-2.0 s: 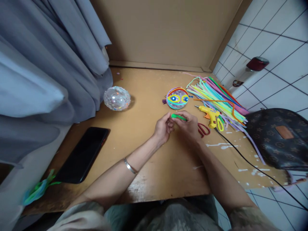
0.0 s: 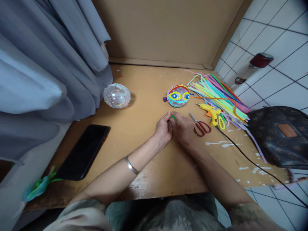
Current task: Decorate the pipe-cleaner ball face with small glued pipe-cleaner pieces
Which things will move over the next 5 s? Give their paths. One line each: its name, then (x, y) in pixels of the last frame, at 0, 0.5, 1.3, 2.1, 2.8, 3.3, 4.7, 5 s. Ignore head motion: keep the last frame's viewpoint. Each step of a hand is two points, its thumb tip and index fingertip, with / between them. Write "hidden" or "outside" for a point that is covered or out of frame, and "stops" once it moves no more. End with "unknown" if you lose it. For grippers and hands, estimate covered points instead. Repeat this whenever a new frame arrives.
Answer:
left hand: (172, 108)/(170, 116) (174, 106)/(172, 117) (176, 110)/(171, 118) (171, 108)/(169, 113) (177, 108)/(173, 116) (176, 113)/(172, 118) (175, 108)/(170, 116) (174, 109)/(172, 113)
right hand: (170, 116)/(171, 117) (172, 115)/(172, 113) (177, 114)/(176, 119) (169, 117)/(170, 112) (171, 115)/(173, 113) (177, 113)/(175, 116) (173, 116)/(173, 114) (172, 116)/(172, 113)

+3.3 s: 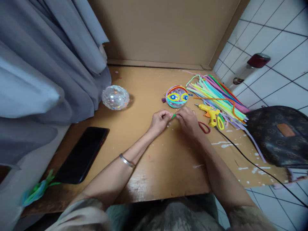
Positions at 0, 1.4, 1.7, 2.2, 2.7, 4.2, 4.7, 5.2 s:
left hand: (175, 114)/(171, 119) (174, 109)/(169, 117) (173, 110)/(171, 114) (172, 112)/(171, 115) (176, 112)/(171, 118) (173, 110)/(168, 118) (172, 109)/(168, 117) (172, 108)/(169, 114)
right hand: (176, 114)/(174, 117) (172, 117)/(171, 115) (171, 117)/(171, 114) (172, 118)/(169, 116) (173, 116)/(172, 113) (173, 117)/(171, 120) (170, 118)/(170, 119) (168, 118)/(169, 114)

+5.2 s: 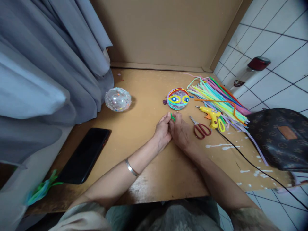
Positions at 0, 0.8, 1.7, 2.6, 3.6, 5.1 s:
right hand: (169, 119)/(170, 116) (172, 118)/(173, 115) (178, 115)/(177, 121) (170, 116)/(169, 116) (170, 117)/(169, 114) (171, 119)/(170, 124)

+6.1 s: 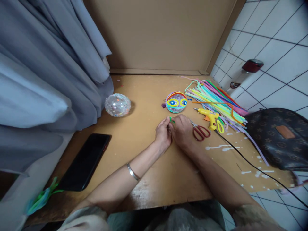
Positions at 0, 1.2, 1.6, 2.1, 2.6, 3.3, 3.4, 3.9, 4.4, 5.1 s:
right hand: (169, 121)/(171, 123) (174, 117)/(172, 118) (174, 117)/(174, 121) (171, 121)/(171, 125) (170, 121)/(171, 125) (170, 119)/(172, 121) (170, 119)/(172, 120) (174, 117)/(173, 120) (170, 122)/(169, 125) (170, 120)/(171, 124)

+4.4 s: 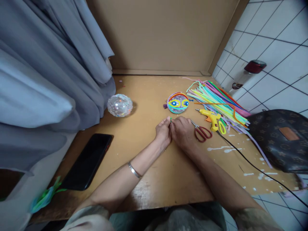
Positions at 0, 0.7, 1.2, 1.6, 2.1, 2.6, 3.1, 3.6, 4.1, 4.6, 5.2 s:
right hand: (171, 122)/(171, 126) (171, 121)/(172, 124) (174, 120)/(173, 120) (176, 118)/(172, 120) (176, 118)/(176, 122) (174, 121)/(173, 127) (172, 124)/(169, 126) (171, 124)/(169, 115) (171, 122)/(170, 121) stops

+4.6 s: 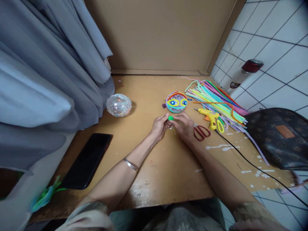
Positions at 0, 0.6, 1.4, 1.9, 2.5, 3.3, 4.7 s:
left hand: (171, 111)/(169, 119) (172, 116)/(169, 120) (173, 118)/(170, 123) (172, 117)/(168, 122) (171, 117)/(169, 122) (172, 115)/(168, 121) (172, 114)/(167, 121)
right hand: (170, 120)/(169, 118) (170, 121)/(167, 120) (174, 120)/(173, 124) (172, 121)/(172, 126) (171, 122)/(171, 126) (173, 120)/(170, 122) (174, 121)/(170, 121)

